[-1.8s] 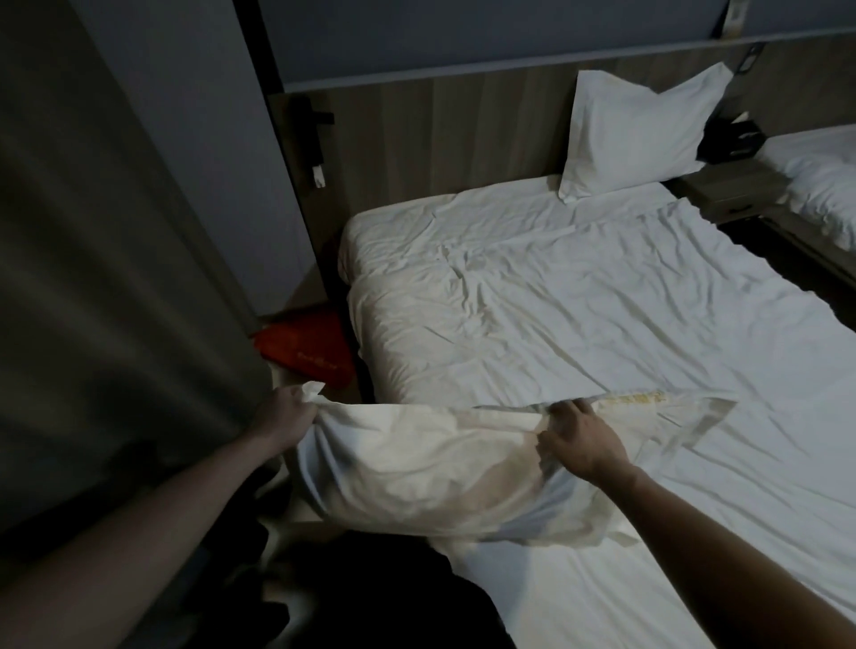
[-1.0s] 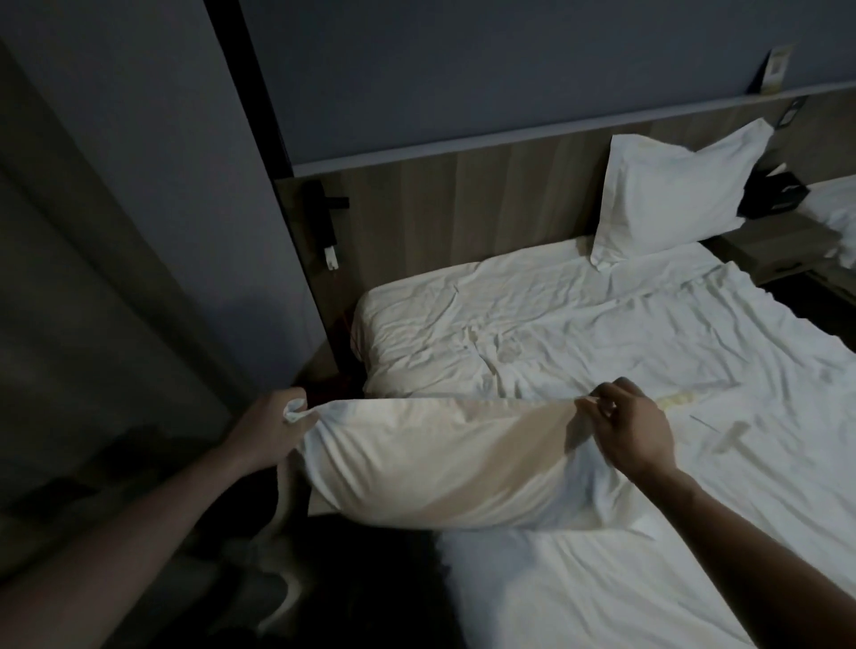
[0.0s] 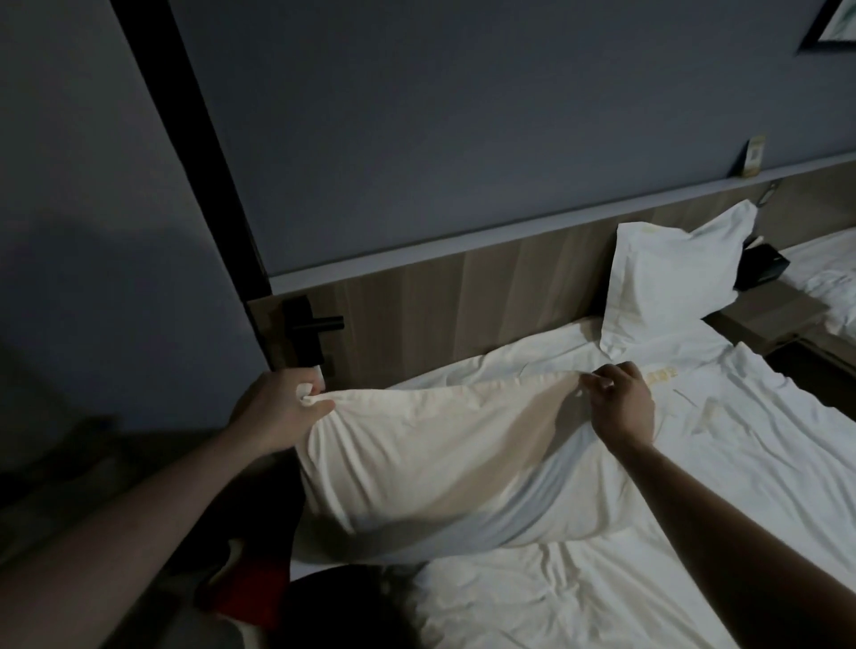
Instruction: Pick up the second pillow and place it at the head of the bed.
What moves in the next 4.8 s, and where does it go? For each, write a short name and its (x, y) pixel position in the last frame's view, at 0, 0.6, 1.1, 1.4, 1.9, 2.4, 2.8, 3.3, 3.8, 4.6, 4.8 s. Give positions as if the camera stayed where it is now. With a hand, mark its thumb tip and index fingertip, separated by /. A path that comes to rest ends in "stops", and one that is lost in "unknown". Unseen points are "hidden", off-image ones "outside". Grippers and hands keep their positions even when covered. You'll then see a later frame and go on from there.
white pillow with gold lettering: (475, 466) (454, 405) (449, 413) (461, 413) (496, 377) (495, 353) (484, 344) (478, 343) (468, 338) stops
left hand: (330, 400)/(308, 404) (366, 353)/(351, 355) (391, 366)/(390, 369) (395, 372)/(399, 377) (396, 302)/(395, 306) (388, 282)/(385, 286) (379, 286)/(371, 288) (382, 292)/(378, 280) (422, 285)/(410, 286) (403, 282)/(396, 287) (393, 287)/(380, 291)
right hand: (589, 379)/(590, 390) (544, 343)/(540, 350) (518, 363)/(517, 375) (517, 362)/(519, 373) (542, 298)/(541, 305) (528, 267)/(528, 271) (513, 267)/(517, 274) (508, 267)/(506, 265) (537, 265)/(533, 255) (544, 250)/(536, 250) (536, 258)/(529, 258)

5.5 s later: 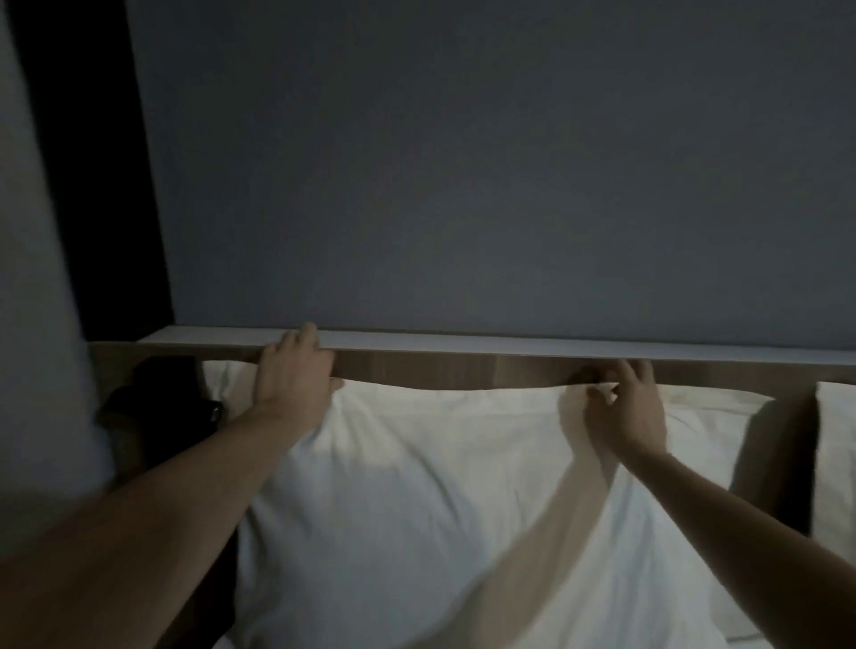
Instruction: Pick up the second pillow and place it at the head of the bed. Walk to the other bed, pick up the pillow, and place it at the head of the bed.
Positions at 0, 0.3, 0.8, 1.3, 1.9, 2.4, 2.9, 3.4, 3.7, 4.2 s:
white pillow with gold lettering: (481, 522) (428, 500) stops
left hand: (342, 376)/(322, 360) (377, 465)/(370, 409) (365, 493)/(350, 447) (362, 500)/(349, 443) (353, 596)/(353, 520) outside outside outside unknown
right hand: (585, 396)/(579, 379) (506, 443)/(508, 410) (583, 438)/(607, 407) (631, 414)/(667, 398) (613, 522)/(627, 489) outside outside outside unknown

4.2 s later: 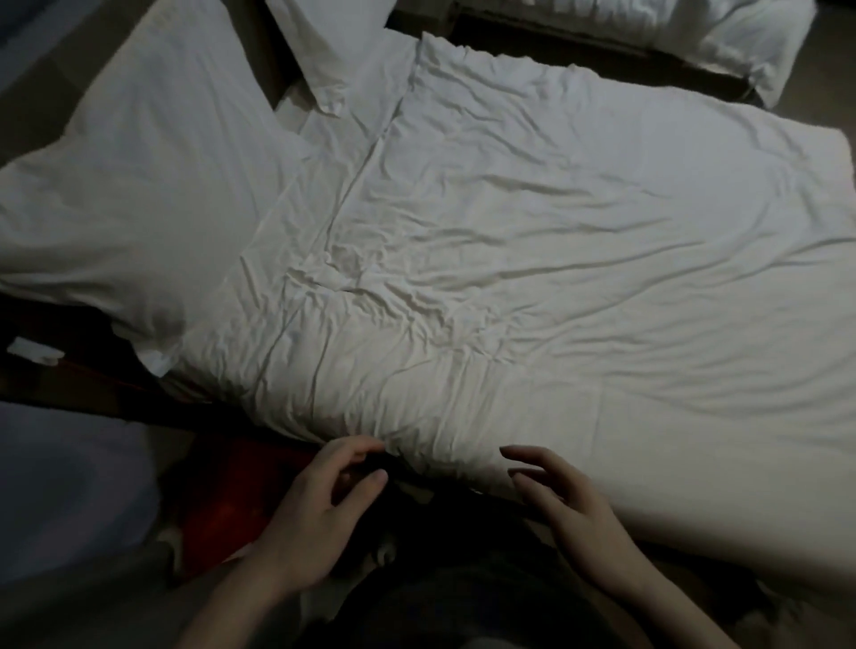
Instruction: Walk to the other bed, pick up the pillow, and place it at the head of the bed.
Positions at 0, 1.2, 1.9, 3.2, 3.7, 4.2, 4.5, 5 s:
left hand: (390, 472)/(396, 448) outside outside outside outside outside outside outside
right hand: (524, 481)/(508, 458) outside outside outside outside outside outside outside

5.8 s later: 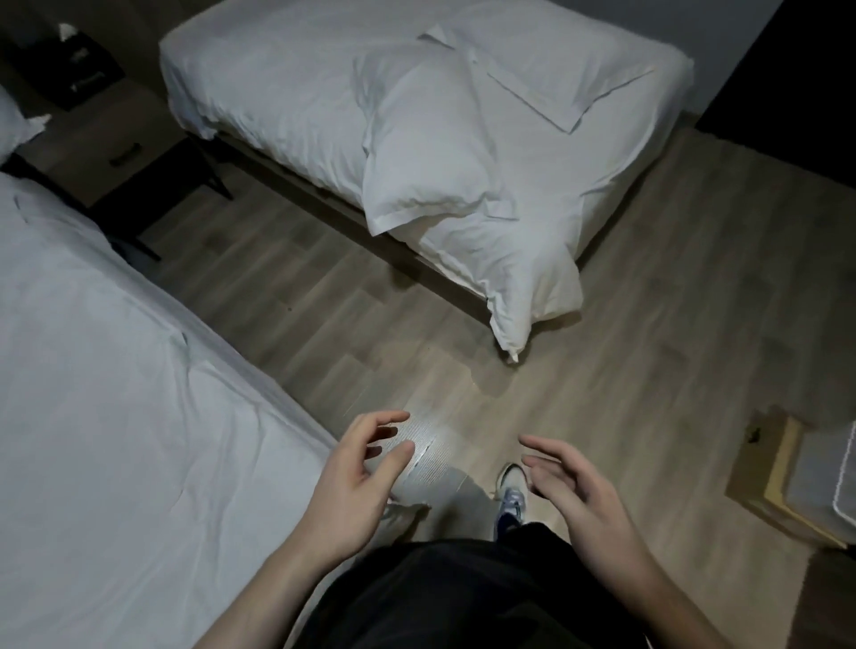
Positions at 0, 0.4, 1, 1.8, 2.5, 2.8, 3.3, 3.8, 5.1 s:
white pillow with gold lettering: (428, 136) (428, 136) (428, 136) (428, 136) (424, 136) (427, 99) (425, 113) (418, 119) (431, 119)
left hand: (411, 435)/(418, 414) (439, 314)/(437, 300) (404, 136)/(404, 128) (373, 98)/(371, 117) (404, 112)/(394, 133) (418, 56)/(413, 51) (416, 40)/(427, 26) (358, 75)/(354, 72) (319, 59)/(312, 63)
right hand: (536, 462)/(523, 434) (542, 299)/(525, 280) (504, 154)/(493, 131) (438, 91)/(434, 83) (445, 118)/(455, 120) (455, 67)/(462, 55) (451, 27)/(435, 18) (431, 44)/(440, 51) (478, 37)/(491, 42)

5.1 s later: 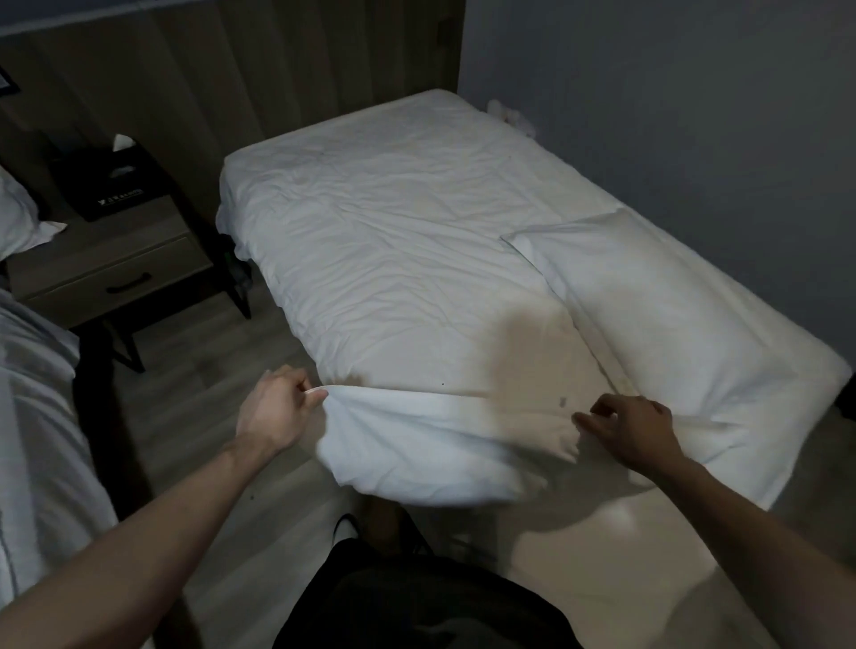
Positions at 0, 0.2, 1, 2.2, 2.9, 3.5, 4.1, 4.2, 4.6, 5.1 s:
white pillow with gold lettering: (475, 448) (478, 446) (379, 367) (242, 190) (221, 72) (258, 139) (270, 179) (280, 182) (297, 185) (292, 182)
left hand: (323, 390)/(306, 402) (326, 383)/(308, 398) (196, 309)/(175, 329) (114, 156)/(100, 165) (99, 17)/(92, 30) (202, 165)/(188, 163) (198, 174)/(188, 179) (201, 170)/(189, 180) (224, 170)/(206, 193) (210, 156)/(191, 158)
right hand: (575, 414)/(594, 422) (591, 410)/(621, 434) (473, 287)/(480, 297) (313, 135)/(320, 142) outside/(291, 7) (305, 156)/(305, 155) (273, 166)/(281, 158) (282, 178)/(291, 171) (289, 180)/(292, 171) (292, 134)/(302, 134)

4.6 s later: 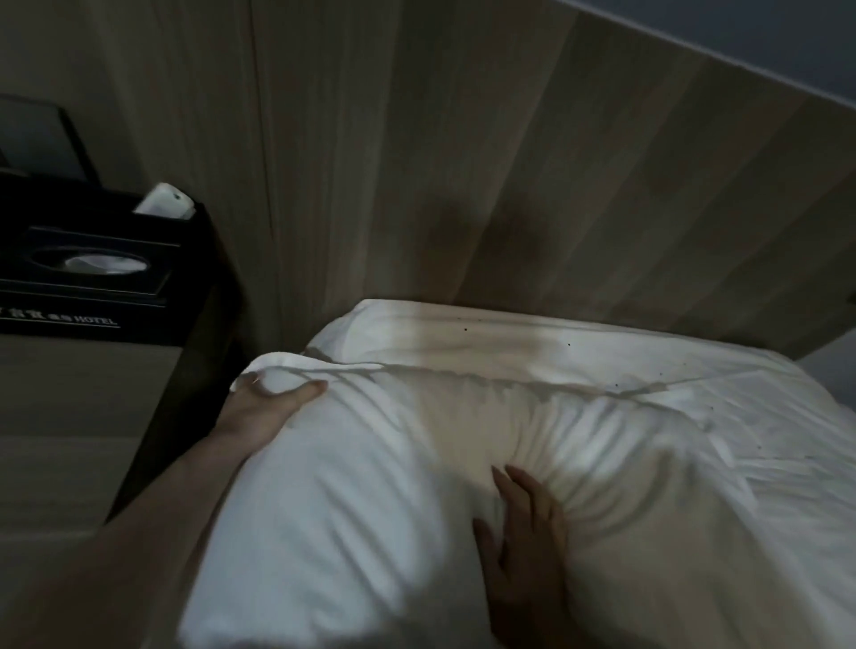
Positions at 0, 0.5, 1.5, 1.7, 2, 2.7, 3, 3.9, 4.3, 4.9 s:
white pillow with gold lettering: (481, 522) (476, 513) (587, 403) (609, 385) (655, 488) (597, 452) (576, 397) (537, 241) (508, 239) (479, 259)
left hand: (327, 383)/(267, 379) (303, 373)/(261, 333) (217, 5)/(197, 40) (215, 51)/(186, 76) (242, 309)/(144, 336) (372, 316)/(300, 215) (383, 268)/(290, 234) (362, 103)/(328, 109) (354, 92)/(331, 111) (327, 72)/(319, 60)
right hand: (475, 520)/(491, 476) (541, 378)/(553, 369) (736, 221)/(738, 252) (717, 218)/(716, 244) (676, 363)/(708, 400) (714, 329)/(730, 341) (714, 261)/(728, 281) (708, 147)/(697, 163) (706, 130)/(694, 143) (652, 154)/(651, 160)

